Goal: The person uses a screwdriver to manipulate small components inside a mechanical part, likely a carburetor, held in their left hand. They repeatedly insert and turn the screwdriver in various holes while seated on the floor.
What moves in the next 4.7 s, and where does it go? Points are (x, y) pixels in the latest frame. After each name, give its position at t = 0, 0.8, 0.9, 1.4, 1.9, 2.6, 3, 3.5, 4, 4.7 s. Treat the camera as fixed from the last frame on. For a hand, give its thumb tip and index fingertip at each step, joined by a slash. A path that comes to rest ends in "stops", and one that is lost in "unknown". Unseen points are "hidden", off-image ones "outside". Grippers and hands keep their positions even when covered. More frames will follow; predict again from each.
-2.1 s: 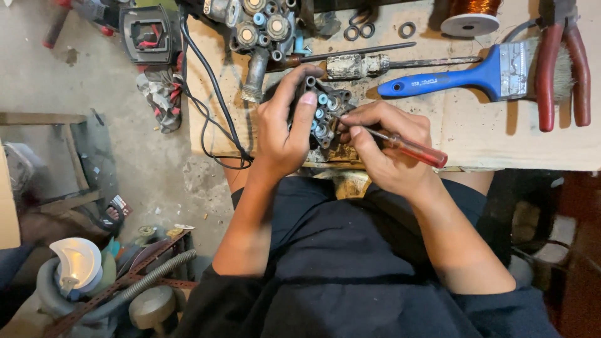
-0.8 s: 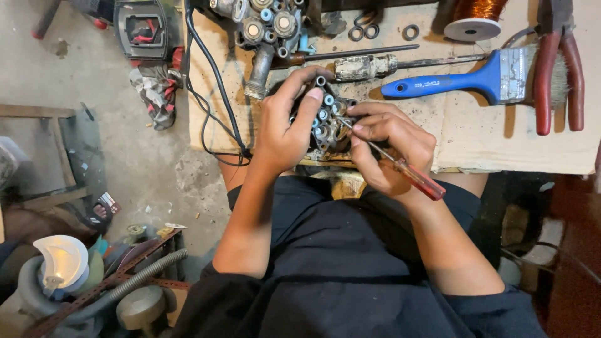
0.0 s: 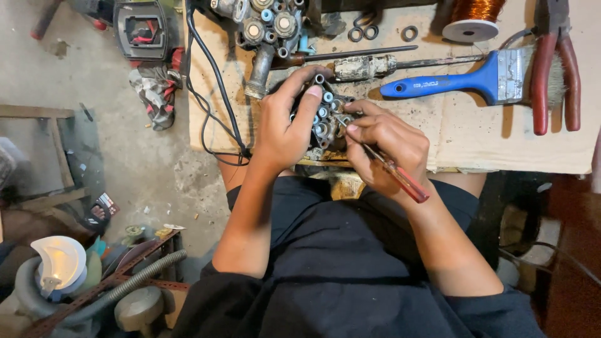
small red-handled screwdriver: (385, 161) (404, 148) (405, 148) (405, 140) (408, 126) (399, 152) (400, 155) (397, 158) (389, 165) (396, 158)
left hand: (314, 88)/(331, 73) (325, 112)/(321, 57) (306, 104)/(313, 52) (322, 103)/(339, 83) (325, 104)/(340, 83) (322, 102)/(337, 81) (323, 104)/(340, 80) (322, 101)/(338, 80) (320, 104)/(337, 83) (324, 106)/(341, 86)
right hand: (348, 129)/(347, 137) (362, 122)/(366, 124) (360, 127)/(363, 121) (354, 124)/(352, 123) (352, 119)/(357, 120) (355, 127)/(350, 127) (347, 132)/(353, 135) (351, 132)/(354, 141) (349, 134)/(347, 140) (350, 128)/(356, 141)

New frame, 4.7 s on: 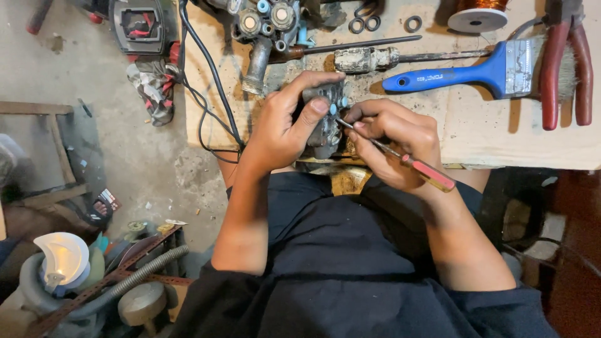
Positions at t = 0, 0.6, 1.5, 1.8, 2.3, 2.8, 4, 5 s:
small red-handled screwdriver: (398, 156) (382, 169) (382, 170) (376, 176) (384, 173) (395, 162) (394, 162) (408, 132)
left hand: (323, 103)/(341, 81) (326, 97)/(343, 72) (326, 95)/(342, 73) (330, 92)/(342, 71) (329, 95)/(344, 72) (315, 98)/(337, 74) (316, 99)/(337, 74) (318, 109)/(339, 81)

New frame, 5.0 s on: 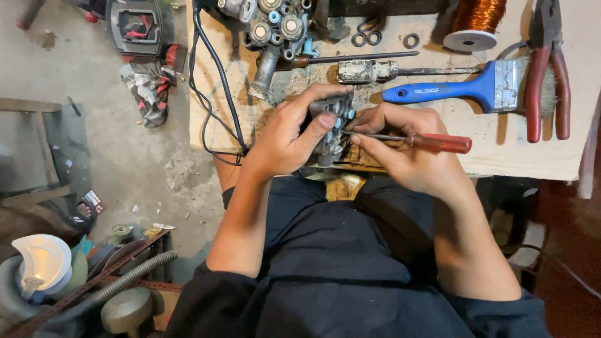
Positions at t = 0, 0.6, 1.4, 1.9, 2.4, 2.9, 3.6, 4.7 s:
grey metal valve housing with blue caps: (332, 127) (331, 128) (333, 128) (322, 120) (323, 114) (323, 112) (327, 119) (326, 111)
small red-handled screwdriver: (407, 140) (379, 182) (394, 176) (394, 176) (389, 161) (380, 163) (391, 162) hidden
left hand: (324, 116)/(344, 91) (330, 116)/(345, 93) (328, 115)/(345, 93) (300, 100)/(325, 73) (305, 98)/(322, 75) (304, 95)/(321, 76) (313, 95)/(324, 69) (300, 84)/(323, 81)
right hand: (352, 136)/(361, 136) (345, 145)/(348, 152) (367, 136)/(370, 142) (349, 142)/(354, 143) (343, 125)/(349, 128) (342, 127)/(345, 134) (359, 123)/(367, 118) (359, 125)/(342, 120)

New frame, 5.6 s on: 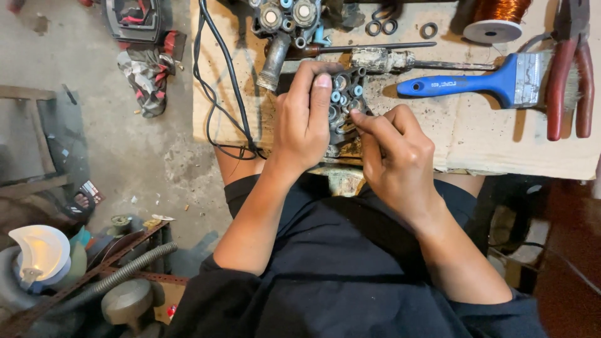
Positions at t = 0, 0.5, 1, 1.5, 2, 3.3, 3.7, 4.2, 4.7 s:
left hand: (323, 80)/(337, 70) (326, 77)/(350, 77) (330, 78)/(346, 77) (328, 81)/(346, 77) (329, 83)/(345, 77) (325, 83)/(347, 80) stops
right hand: (365, 123)/(355, 112) (374, 113)/(357, 111) (365, 123)/(355, 117) (369, 119)/(358, 113) (370, 118)/(357, 111) (367, 120)/(355, 119) (366, 120)/(354, 119) (366, 130)/(353, 121) (385, 134)/(371, 115)

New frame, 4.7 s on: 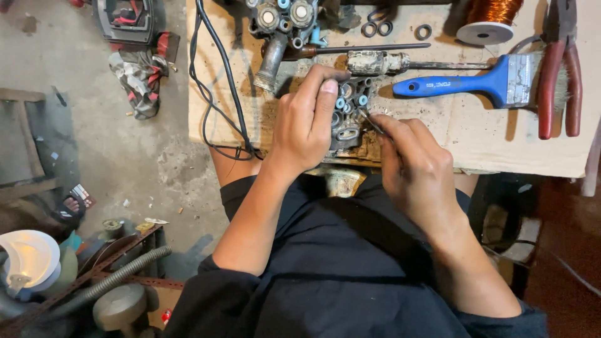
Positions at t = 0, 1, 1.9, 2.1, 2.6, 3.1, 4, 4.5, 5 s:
small red-handled screwdriver: (371, 123) (360, 108) hidden hidden hidden hidden hidden hidden hidden
left hand: (327, 84)/(347, 83) (328, 82)/(348, 82) (346, 113)/(331, 52) (338, 112)/(341, 78) (334, 112)/(338, 78) (334, 117)/(337, 84) (331, 117)/(335, 85) (331, 118)/(337, 84) (332, 112)/(337, 79)
right hand: (384, 134)/(370, 116) (378, 126)/(364, 125) (375, 131)/(371, 109) (375, 135)/(365, 119) (370, 138)/(351, 128) (376, 127)/(359, 120) (378, 121)/(364, 114) (377, 120)/(361, 116) (371, 128)/(357, 125)

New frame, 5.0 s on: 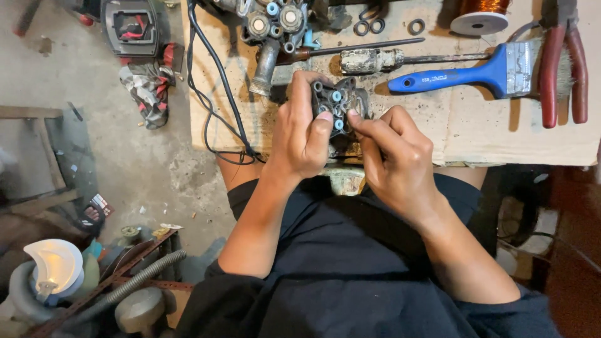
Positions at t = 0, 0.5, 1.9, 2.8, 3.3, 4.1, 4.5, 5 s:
grey metal valve housing with blue caps: (339, 109) (341, 109) (340, 109) (339, 110) (353, 90) (369, 87) (347, 102) (343, 99)
small red-handled screwdriver: hidden hidden hidden hidden (435, 165) (479, 155) (454, 152) (465, 129)
left hand: (324, 113)/(328, 80) (326, 114)/(330, 82) (325, 117)/(329, 84) (325, 108)/(329, 74) (355, 120)/(335, 64) (354, 109)/(346, 82) (343, 99)/(336, 89) (334, 89)/(319, 55)
right hand: (366, 127)/(351, 124) (371, 128)/(355, 125) (372, 130)/(353, 127) (372, 138)/(359, 134) (421, 128)/(409, 100) (483, 107)/(443, 92) (415, 113)/(418, 99) (414, 105)/(409, 97)

